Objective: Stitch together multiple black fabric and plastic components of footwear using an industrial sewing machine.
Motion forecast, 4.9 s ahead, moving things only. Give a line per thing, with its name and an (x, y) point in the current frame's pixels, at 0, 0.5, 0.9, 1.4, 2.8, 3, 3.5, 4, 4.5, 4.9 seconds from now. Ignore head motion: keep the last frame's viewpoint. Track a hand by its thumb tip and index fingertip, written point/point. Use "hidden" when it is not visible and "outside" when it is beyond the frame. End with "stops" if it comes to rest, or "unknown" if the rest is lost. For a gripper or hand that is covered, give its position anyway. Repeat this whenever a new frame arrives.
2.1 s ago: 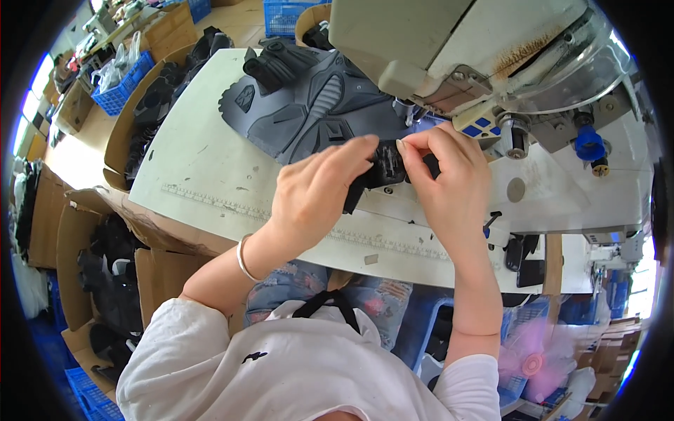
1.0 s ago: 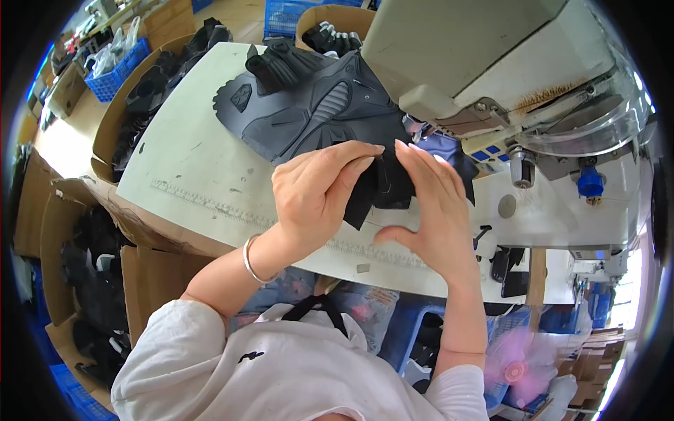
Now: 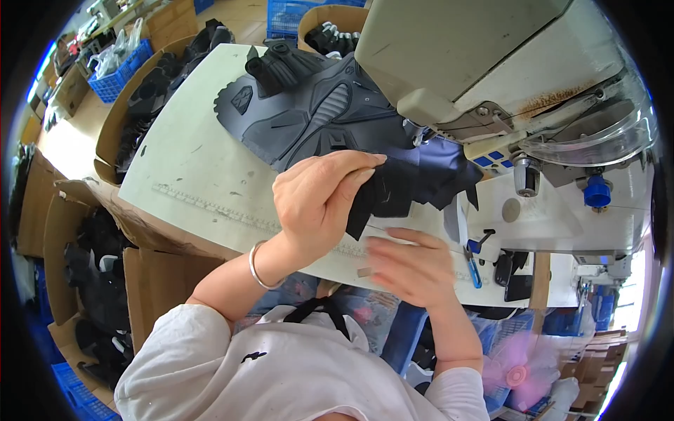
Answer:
black and grey shoe upper with lining: (332, 118) (349, 132) (362, 127) (359, 131) (351, 118) (348, 118) (352, 121) (350, 114) (343, 119) (341, 119)
left hand: (366, 165)/(367, 159) (360, 221)/(397, 182) (385, 166)/(385, 155) (372, 190)/(395, 176) (382, 182)/(393, 173) (379, 179)/(392, 169) (379, 187)/(393, 178) (380, 177)/(392, 171) (384, 183)/(397, 174) (388, 183)/(398, 173)
right hand: (381, 268)/(375, 245) (392, 208)/(377, 205) (431, 197)/(424, 165) (421, 201)/(416, 184) (418, 196)/(416, 176) (419, 195)/(417, 175) (418, 194)/(415, 179) (418, 190)/(418, 169) (419, 189)/(422, 178) (417, 192)/(420, 184)

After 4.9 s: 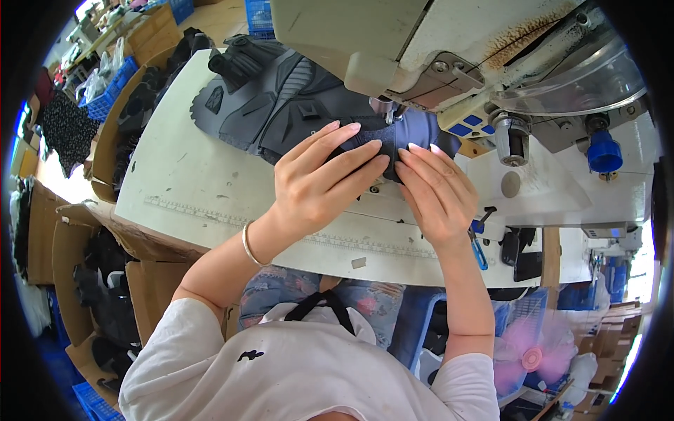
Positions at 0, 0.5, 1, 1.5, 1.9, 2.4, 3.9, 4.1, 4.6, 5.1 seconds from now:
black and grey shoe upper with lining: (311, 107) (308, 108) (308, 103) (306, 100) (303, 96) (288, 91) (25, 241) (85, 300) (129, 348) (129, 348)
left hand: (368, 168)/(376, 157) (370, 173)/(381, 161) (363, 167)/(371, 158) (369, 156)/(375, 144) (367, 148)/(378, 137) (366, 136)/(377, 130) unknown
right hand: (402, 175)/(404, 166) (406, 175)/(409, 165) (401, 175)/(404, 166) (404, 166)/(404, 155) (405, 162)/(406, 149) (406, 150)/(405, 137) (398, 208)/(388, 201) (359, 211)/(347, 206) (246, 243)/(226, 219) (241, 261)/(223, 233)

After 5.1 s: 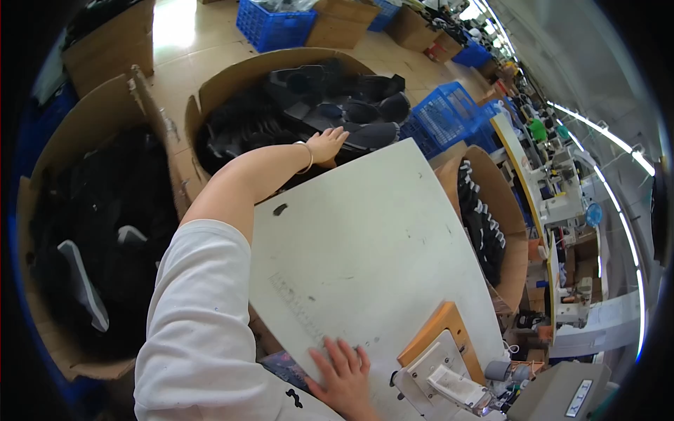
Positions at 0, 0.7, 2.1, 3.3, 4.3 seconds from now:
stack of black and grey shoe uppers: (337, 108) (340, 102) (306, 90) hidden hidden
left hand: (336, 164)/(344, 133) (352, 136)/(357, 117) (211, 24)/(222, 25) (285, 91)/(288, 91) outside
right hand: (305, 375)/(312, 350) (306, 384)/(305, 359) (301, 364)/(305, 338) outside outside

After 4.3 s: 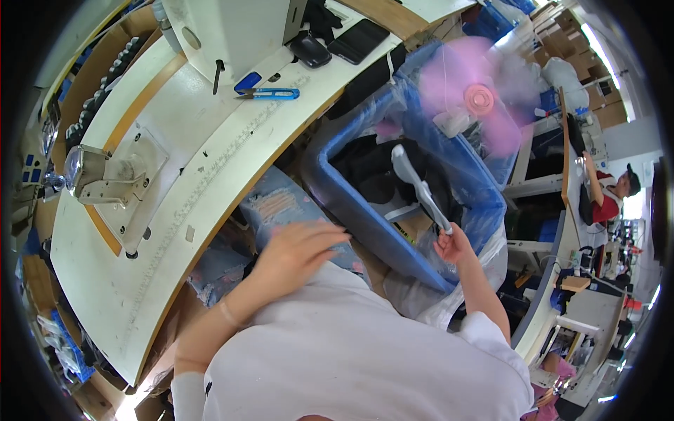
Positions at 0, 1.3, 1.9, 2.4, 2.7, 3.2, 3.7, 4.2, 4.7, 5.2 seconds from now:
black and grey shoe lining with knit cuff: (416, 184) (153, 276) (100, 382) hidden hidden (58, 191) (78, 170) (50, 197) (50, 198) (64, 185)
left hand: (331, 258)/(343, 238) (149, 266)/(150, 257) (130, 320)/(88, 317) (90, 348)/(87, 328) unknown
right hand: (445, 222)/(440, 229) (303, 162)/(285, 150) (129, 306)/(118, 296) (117, 247)/(121, 248) (157, 110)/(150, 93) (132, 107)/(131, 107) (144, 89)/(143, 89) (101, 172)/(86, 161) (104, 185)/(91, 167) (108, 171)/(96, 153)

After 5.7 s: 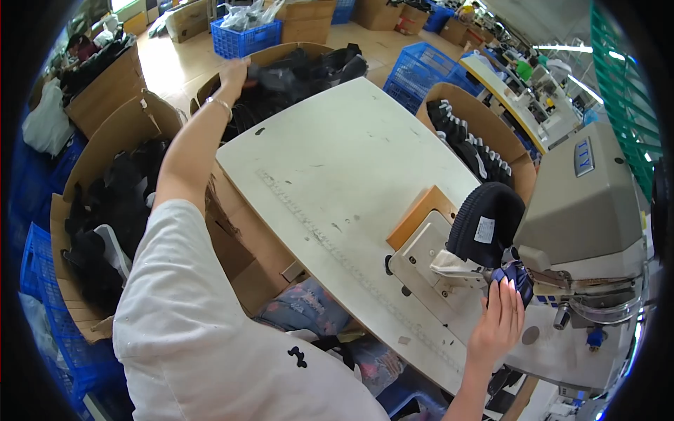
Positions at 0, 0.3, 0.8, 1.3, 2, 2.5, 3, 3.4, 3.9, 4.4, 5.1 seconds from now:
black and grey shoe lining with knit cuff: (493, 237) (491, 247) (485, 242) (489, 253) (505, 272) (505, 272) (504, 275) (505, 274) (505, 275) (497, 280) (507, 279)
black and grey shoe upper: (290, 76) (345, 76) (345, 163) (381, 255) (408, 235) (411, 237) (411, 242) (411, 237) (412, 234) (451, 230) (439, 231)
left hand: (254, 62)/(250, 68) (334, 69)/(343, 76) (401, 183)/(402, 157) (441, 251)/(428, 235) (485, 191)/(487, 181) (489, 197)/(492, 184) (487, 197)/(492, 182) (491, 192)/(496, 175) (490, 194)/(499, 177) (425, 328)/(465, 292) (448, 319)/(477, 303)
right hand: (483, 297)/(497, 285) (478, 299)/(494, 289) (481, 295)/(489, 284) (480, 301)/(487, 292) (480, 297)/(485, 291) (481, 299)/(485, 293) (485, 304)/(489, 299) (483, 302)/(486, 297) (484, 302)/(487, 295) (478, 312)/(485, 290) (483, 308)/(485, 300)

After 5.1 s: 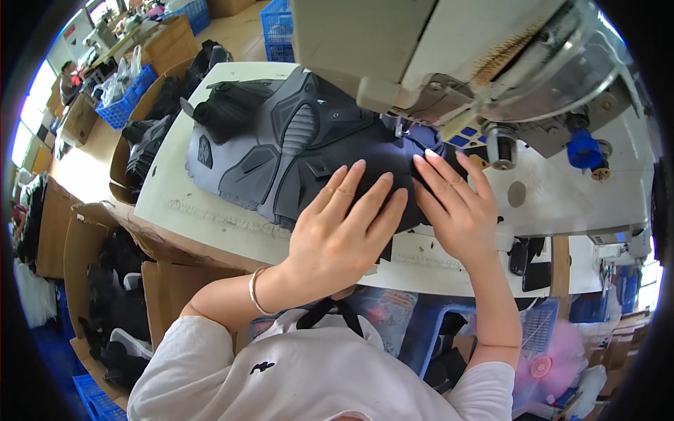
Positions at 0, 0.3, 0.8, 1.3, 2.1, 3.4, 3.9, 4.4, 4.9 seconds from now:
black and grey shoe lining with knit cuff: (427, 145) (431, 146) (431, 151) (433, 158) (433, 153) (434, 162) (431, 154) (428, 148) (422, 142)
black and grey shoe upper: (300, 147) (304, 147) (307, 128) (313, 118) (311, 124) (311, 123) (312, 120) (313, 113) (311, 109)
left hand: (376, 228)/(394, 192) (381, 221)/(396, 195) (366, 210)/(381, 188) (354, 179)/(368, 154) (365, 200)/(379, 187) (372, 199)/(379, 186) (370, 192)/(375, 185) (374, 178)/(378, 175) (381, 160)/(386, 154)
right hand: (421, 191)/(416, 183) (423, 193)/(421, 182) (416, 190)/(412, 177) (413, 193)/(412, 183) (412, 194)/(405, 182) (403, 208)/(403, 207) (402, 200)/(404, 201) (407, 189)/(408, 187) (414, 172)/(416, 171)

